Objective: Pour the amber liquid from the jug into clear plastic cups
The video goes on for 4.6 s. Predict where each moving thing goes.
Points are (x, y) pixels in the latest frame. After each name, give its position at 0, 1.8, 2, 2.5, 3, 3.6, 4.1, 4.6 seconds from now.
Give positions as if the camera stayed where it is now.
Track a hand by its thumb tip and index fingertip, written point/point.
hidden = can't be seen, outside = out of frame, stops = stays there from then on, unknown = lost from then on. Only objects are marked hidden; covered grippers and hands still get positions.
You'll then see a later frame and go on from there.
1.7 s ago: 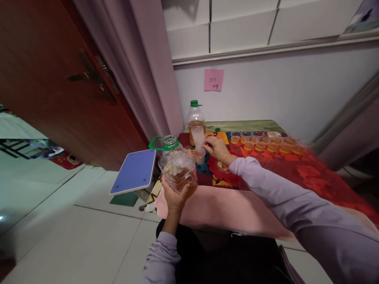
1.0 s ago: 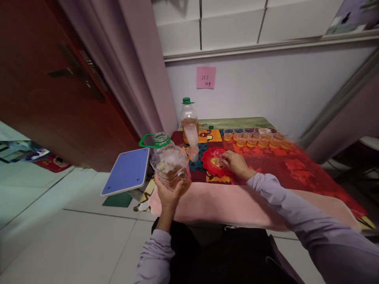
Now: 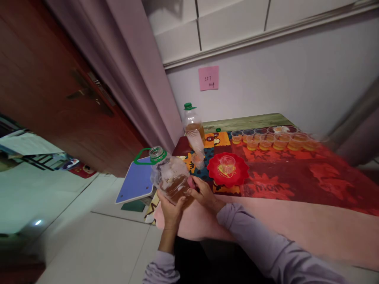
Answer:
open clear plastic jug with green handle: (171, 176) (197, 170) (197, 170) (198, 170) stops
left hand: (185, 194)/(164, 184) (196, 182)/(184, 160) (196, 182)/(184, 160) (197, 181)/(186, 160) (197, 180)/(187, 159) stops

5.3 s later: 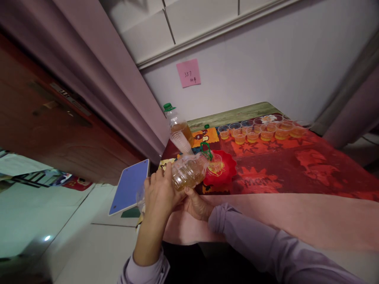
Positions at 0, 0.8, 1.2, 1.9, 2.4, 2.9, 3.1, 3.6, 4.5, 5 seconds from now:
open clear plastic jug with green handle: (184, 174) (184, 174) (184, 174) (184, 174) (184, 174) (184, 174) (184, 174) (181, 173) (151, 189) (153, 187)
left hand: (182, 185)/(170, 164) (183, 186)/(170, 165) (182, 186)/(170, 165) (183, 186)/(170, 165) (183, 186)/(171, 165) (183, 186)/(171, 165) (184, 186)/(171, 164) (184, 186)/(164, 164) (162, 196)/(144, 194) (165, 197)/(142, 193)
right hand: (184, 188)/(172, 184) (184, 187)/(172, 184) (184, 187)/(171, 184) (184, 187)/(171, 185) (184, 187)/(171, 186) (184, 187)/(171, 185) (184, 187)/(170, 185) (182, 189)/(175, 180) (176, 193)/(176, 187) (184, 191)/(184, 185)

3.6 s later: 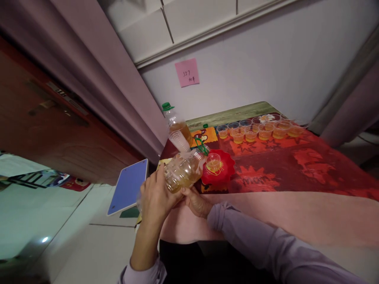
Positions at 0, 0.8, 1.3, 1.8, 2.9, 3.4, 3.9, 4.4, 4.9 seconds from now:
open clear plastic jug with green handle: (180, 172) (149, 189) (152, 186) (151, 186) hidden hidden hidden (153, 184) (153, 184)
clear plastic cup: (214, 163) (214, 163) (214, 163) (212, 163) (225, 137) (225, 137) (225, 140) stops
left hand: (183, 185)/(162, 164) (161, 196)/(143, 194) (164, 196)/(141, 192) (163, 197)/(142, 189) unknown
right hand: (180, 188)/(174, 180) (174, 192)/(175, 187) (183, 191)/(183, 185) (210, 166)/(213, 152) (222, 138)/(227, 125) (223, 138)/(229, 126) (188, 162)/(187, 157) (189, 163)/(187, 163) (190, 162)/(190, 160)

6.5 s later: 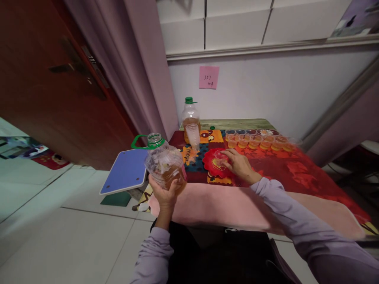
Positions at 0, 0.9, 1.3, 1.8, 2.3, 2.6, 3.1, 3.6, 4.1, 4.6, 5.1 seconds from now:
open clear plastic jug with green handle: (165, 166) (162, 166) (178, 160) (188, 164) (191, 163) (191, 162) (194, 162) stops
right hand: (222, 160)/(220, 154) (179, 183)/(180, 171) (185, 181)/(182, 168) (190, 180)/(182, 168) (191, 179)/(183, 173) (192, 178)/(183, 174) (194, 175)/(184, 172) (195, 174)/(183, 171) (195, 174)/(184, 170) stops

